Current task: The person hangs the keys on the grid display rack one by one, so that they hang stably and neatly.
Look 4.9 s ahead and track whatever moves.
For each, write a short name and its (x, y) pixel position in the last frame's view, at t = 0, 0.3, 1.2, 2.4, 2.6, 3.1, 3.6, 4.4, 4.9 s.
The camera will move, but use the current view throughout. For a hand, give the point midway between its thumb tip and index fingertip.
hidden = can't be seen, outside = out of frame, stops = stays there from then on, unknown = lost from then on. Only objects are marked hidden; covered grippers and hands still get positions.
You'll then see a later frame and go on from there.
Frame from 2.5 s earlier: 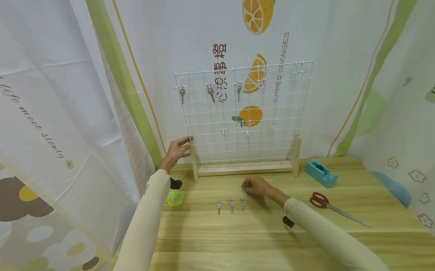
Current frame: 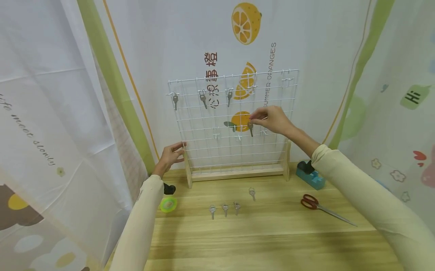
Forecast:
silver key with ring: (251, 129) (253, 117) (258, 95) (252, 96) stops
right hand: (251, 121) (254, 109) (259, 85) (262, 91) (263, 101) (261, 132) (256, 156) (255, 177) (253, 187)

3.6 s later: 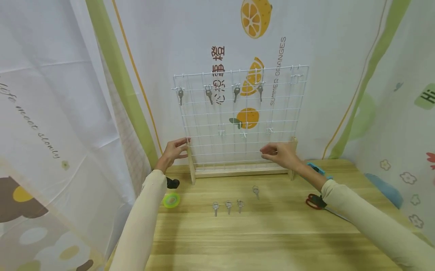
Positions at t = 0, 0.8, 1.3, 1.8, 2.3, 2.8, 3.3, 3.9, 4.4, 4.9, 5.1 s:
silver key with ring: (256, 193) (256, 193) (256, 193) (256, 192) (257, 192) (258, 191) (262, 179) (273, 158) (284, 139) (294, 122) (295, 114)
right hand: (262, 155) (260, 176) (257, 185) (255, 189) (255, 189) (258, 185) (261, 174) (275, 152) (287, 131) (297, 111) (300, 102)

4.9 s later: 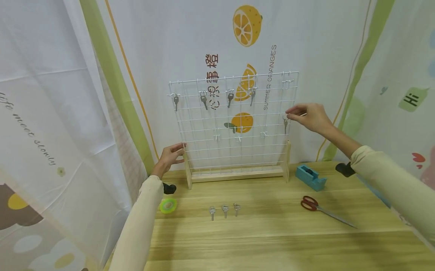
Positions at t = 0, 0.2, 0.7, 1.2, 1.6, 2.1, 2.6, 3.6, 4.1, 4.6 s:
silver key with ring: (285, 125) (286, 117) (290, 95) (292, 90) (288, 92) stops
right hand: (288, 115) (291, 106) (295, 85) (296, 78) (294, 80) (295, 82) (292, 103) (264, 154) (251, 168) (238, 179)

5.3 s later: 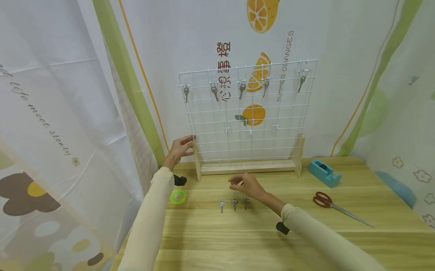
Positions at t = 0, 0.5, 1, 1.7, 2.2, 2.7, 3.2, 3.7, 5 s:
silver key with ring: (222, 205) (222, 205) (221, 206) (222, 206) (228, 192) (228, 171) (228, 156) (229, 143) (229, 139)
right hand: (230, 186) (222, 197) (220, 202) (222, 200) (225, 188) (226, 168) (226, 151) (227, 136) (228, 131)

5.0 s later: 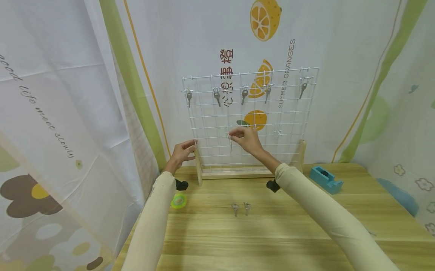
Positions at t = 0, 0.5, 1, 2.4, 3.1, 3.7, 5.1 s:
right hand: (230, 136) (229, 135) (228, 134) (236, 154) (239, 180) (240, 197) (233, 205)

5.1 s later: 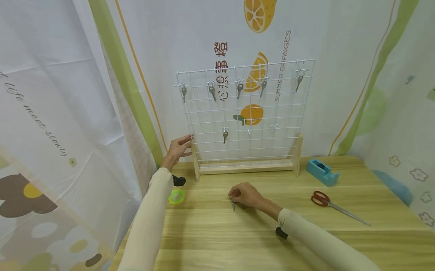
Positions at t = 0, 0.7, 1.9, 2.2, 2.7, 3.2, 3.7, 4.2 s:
silver key with ring: (233, 205) (236, 190) (251, 148) (252, 142) (250, 139) stops
right hand: (230, 200) (235, 186) (252, 142) (252, 135) (251, 132) (250, 131) (253, 131) (254, 142)

